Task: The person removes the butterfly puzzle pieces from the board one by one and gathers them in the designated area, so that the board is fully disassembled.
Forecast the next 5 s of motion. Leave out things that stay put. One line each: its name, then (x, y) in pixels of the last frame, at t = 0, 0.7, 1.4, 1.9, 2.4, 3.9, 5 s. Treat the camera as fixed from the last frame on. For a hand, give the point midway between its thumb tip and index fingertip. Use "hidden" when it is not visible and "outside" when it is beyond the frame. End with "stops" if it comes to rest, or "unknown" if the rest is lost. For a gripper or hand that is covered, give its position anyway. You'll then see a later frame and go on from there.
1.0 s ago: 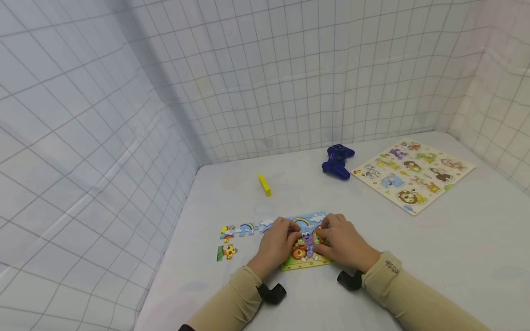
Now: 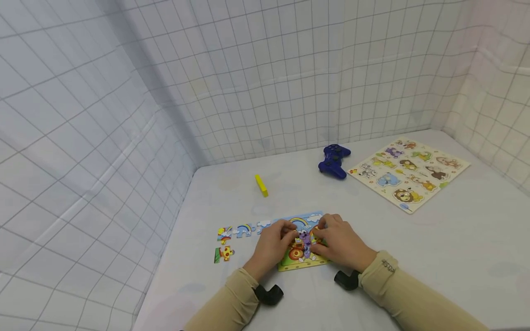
purple butterfly face puzzle piece: (302, 237) (298, 235) (291, 237) (247, 249) stops
left hand: (288, 230) (283, 226) (276, 228) (234, 244) (231, 246) (231, 246) (299, 233)

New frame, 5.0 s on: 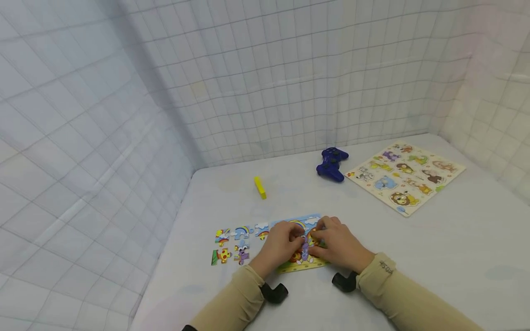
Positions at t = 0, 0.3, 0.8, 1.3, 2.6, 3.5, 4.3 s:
yellow spotted wing puzzle piece: hidden (316, 237) (316, 236) (316, 235) (311, 231) (260, 226) (263, 244)
left hand: (297, 235) (298, 238) (298, 239) (298, 238) (294, 230) (242, 227) (245, 248)
right hand: (301, 241) (305, 237) (309, 235) stops

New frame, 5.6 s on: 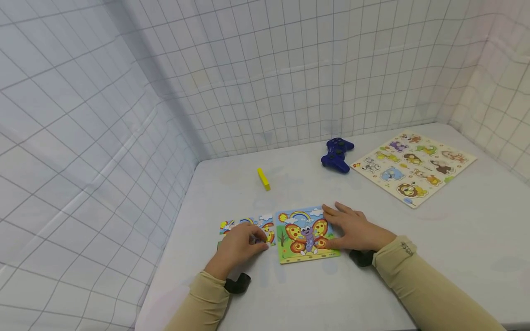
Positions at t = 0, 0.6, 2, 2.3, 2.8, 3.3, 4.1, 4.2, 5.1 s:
green corner puzzle piece with red arc: (288, 251) (288, 251) (288, 251) (288, 251) (291, 248) (290, 244) (236, 263) (227, 270) (223, 273)
left hand: (258, 244) (282, 252) (281, 248) (280, 246) (279, 240) (276, 235) (222, 255) (216, 261) (211, 266)

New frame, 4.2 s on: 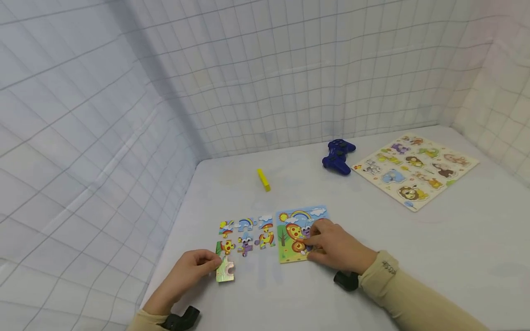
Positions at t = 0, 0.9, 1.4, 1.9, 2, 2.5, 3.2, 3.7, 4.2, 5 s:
purple butterfly body puzzle piece: (304, 249) (304, 249) (304, 249) (304, 249) (304, 249) (307, 247) (308, 246) (307, 244) (301, 237) (295, 231)
left hand: (215, 261) (210, 265) (238, 245) (291, 245) (290, 244) (289, 247) (290, 245) (291, 242) (283, 235) (276, 230)
right hand: (296, 249) (295, 249) (295, 250) (299, 248) (303, 247) (307, 250) (310, 243) stops

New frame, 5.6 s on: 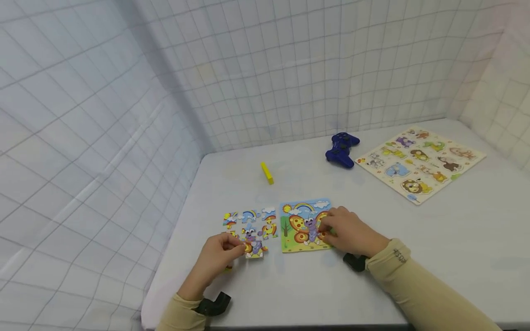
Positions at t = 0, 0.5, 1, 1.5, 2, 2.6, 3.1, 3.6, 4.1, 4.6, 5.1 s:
corner puzzle piece with orange round wing: (328, 236) (328, 236) (328, 236) (328, 236) (328, 236) (328, 236) (334, 235) (334, 235) (334, 234) (336, 234) (303, 218)
left hand: (237, 247) (232, 255) (232, 255) (245, 253) (279, 246) (315, 233) (316, 230) (316, 231) (319, 229) (321, 229) (290, 214)
right hand: (313, 236) (312, 237) (312, 238) (312, 238) (316, 237) (322, 213) stops

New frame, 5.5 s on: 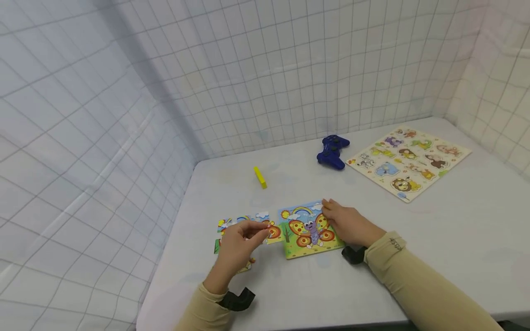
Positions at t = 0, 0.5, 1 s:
corner puzzle piece with orange round wing: (274, 234) (266, 256) (265, 255)
left hand: (260, 230) (254, 252) (254, 253)

